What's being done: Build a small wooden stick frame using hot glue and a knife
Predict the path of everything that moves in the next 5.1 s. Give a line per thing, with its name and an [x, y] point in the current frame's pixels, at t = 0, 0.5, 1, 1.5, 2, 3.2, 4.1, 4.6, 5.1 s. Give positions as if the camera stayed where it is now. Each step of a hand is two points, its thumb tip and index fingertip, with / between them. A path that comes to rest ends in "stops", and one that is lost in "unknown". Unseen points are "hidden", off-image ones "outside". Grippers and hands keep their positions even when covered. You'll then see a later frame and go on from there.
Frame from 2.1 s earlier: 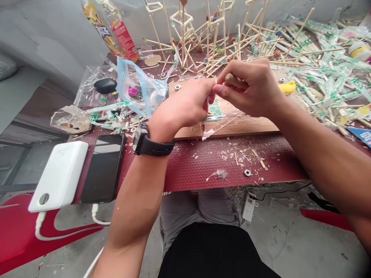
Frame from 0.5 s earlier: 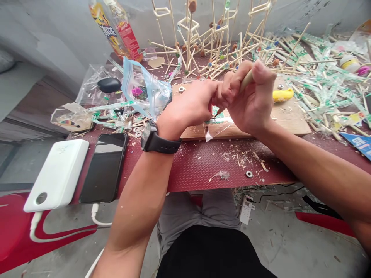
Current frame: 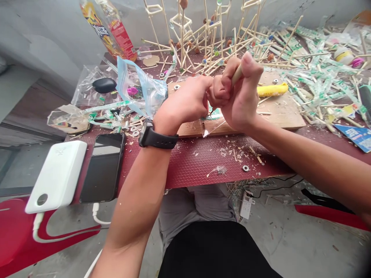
wooden-handled carving knife: [233, 80] [234, 82] [216, 101] [217, 97] [230, 88] [240, 84] [237, 85] [236, 88] [232, 89]
left hand: [201, 112]/[213, 105] [203, 112]/[214, 104] [202, 112]/[208, 107] [201, 112]/[212, 105] [201, 111]/[214, 104] [211, 110]/[222, 107] [204, 108]/[219, 108] stops
right hand: [284, 16]/[229, 86] [270, 27]/[229, 90] [216, 30]/[233, 76] outside/[239, 70] outside/[245, 75] outside/[252, 78] outside/[249, 80] outside/[248, 79] outside/[245, 77]

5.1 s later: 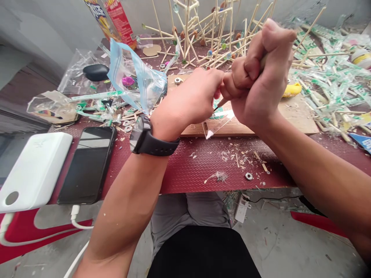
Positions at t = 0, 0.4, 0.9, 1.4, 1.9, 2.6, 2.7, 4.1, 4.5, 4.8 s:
wooden-handled carving knife: [241, 83] [221, 96] [296, 46] hidden hidden hidden hidden hidden hidden hidden
short wooden stick piece: hidden hidden [213, 104] [216, 81] [216, 79] [216, 88] [219, 82] hidden hidden hidden
left hand: [205, 106]/[221, 107] [204, 109]/[221, 108] [203, 110]/[213, 108] [204, 90]/[210, 98] [210, 90]/[214, 96] [207, 92]/[212, 101] [214, 86]/[218, 94] [199, 111]/[207, 115] stops
right hand: outside/[257, 69] [242, 31]/[227, 91] unknown

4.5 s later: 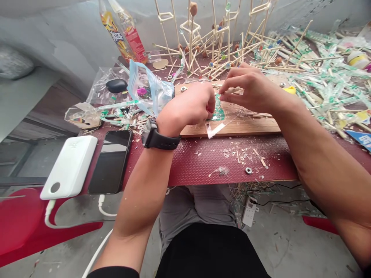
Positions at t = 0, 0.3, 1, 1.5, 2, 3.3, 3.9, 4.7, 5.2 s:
wooden-handled carving knife: hidden hidden [239, 80] [226, 72] [236, 67] [230, 75] [227, 79] [227, 78] [223, 81]
right hand: [220, 98]/[221, 100] [220, 97]/[221, 99] [238, 61]/[243, 55] [215, 82]/[225, 85] [223, 74]/[229, 79] [217, 87]/[221, 85] [213, 92]/[218, 90] [211, 92]/[218, 90] [209, 89]/[216, 94]

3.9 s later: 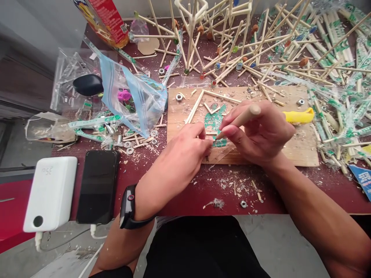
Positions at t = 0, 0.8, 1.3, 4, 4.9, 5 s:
wooden-handled carving knife: [239, 121] [239, 123] [233, 121] hidden outside outside
left hand: [206, 146]/[209, 158] [209, 146]/[208, 157] [208, 147]/[207, 158] [284, 144]/[248, 142] [220, 126]/[220, 132] [219, 125]/[220, 131]

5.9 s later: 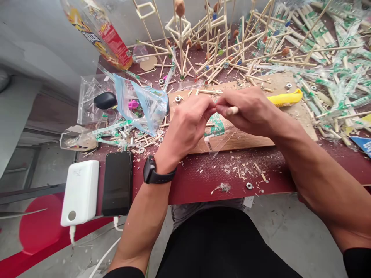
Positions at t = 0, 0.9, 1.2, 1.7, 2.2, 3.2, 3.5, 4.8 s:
wooden-handled carving knife: [231, 111] [263, 89] [272, 86] [259, 93] [256, 95] [244, 95] [244, 100] [237, 117]
short wooden stick piece: [216, 104] [225, 109] hidden hidden hidden hidden hidden [224, 108]
left hand: [214, 107]/[215, 113] [222, 112]/[223, 115] [223, 120]/[222, 127] [221, 122]/[222, 127] [223, 119]/[221, 130] [220, 119]/[223, 130] [219, 120]/[223, 128] [220, 110]/[223, 114]
right hand: [216, 108]/[216, 114] [237, 86]/[240, 101] [309, 52]/[255, 95] [266, 66]/[245, 102] [329, 46]/[247, 107] [264, 52]/[241, 107] [276, 53]/[243, 106] [227, 113]/[228, 118]

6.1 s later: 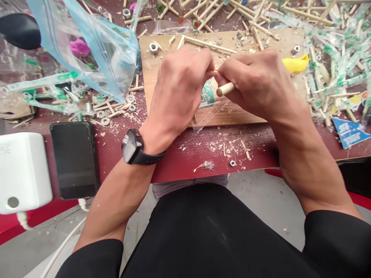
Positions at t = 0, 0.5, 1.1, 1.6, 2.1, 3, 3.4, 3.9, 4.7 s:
wooden-handled carving knife: [226, 89] [228, 90] [317, 17] [303, 25] [292, 34] [321, 12] [295, 24] [289, 37] [289, 35]
left hand: [205, 72]/[214, 82] [212, 75]/[214, 89] [210, 86]/[212, 99] [209, 85]/[211, 95] [211, 84]/[213, 97] [213, 88]/[216, 101] stops

